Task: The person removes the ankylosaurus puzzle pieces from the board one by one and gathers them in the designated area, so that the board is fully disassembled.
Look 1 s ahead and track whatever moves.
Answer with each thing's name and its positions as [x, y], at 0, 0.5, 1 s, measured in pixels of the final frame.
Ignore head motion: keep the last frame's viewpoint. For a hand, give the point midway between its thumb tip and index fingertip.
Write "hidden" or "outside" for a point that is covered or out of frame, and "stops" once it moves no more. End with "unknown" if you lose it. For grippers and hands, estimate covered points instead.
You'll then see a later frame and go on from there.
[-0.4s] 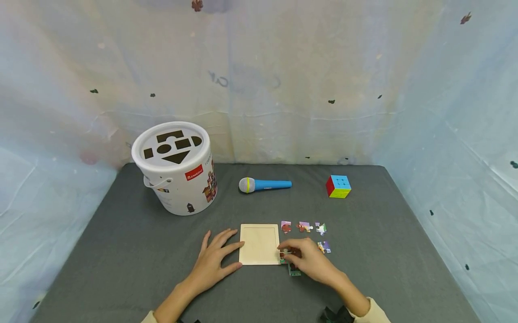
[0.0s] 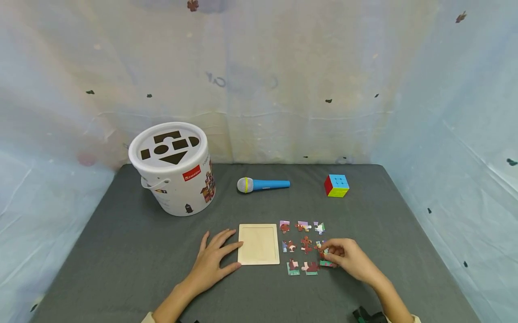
right hand: [318, 256] [324, 262] [326, 263]

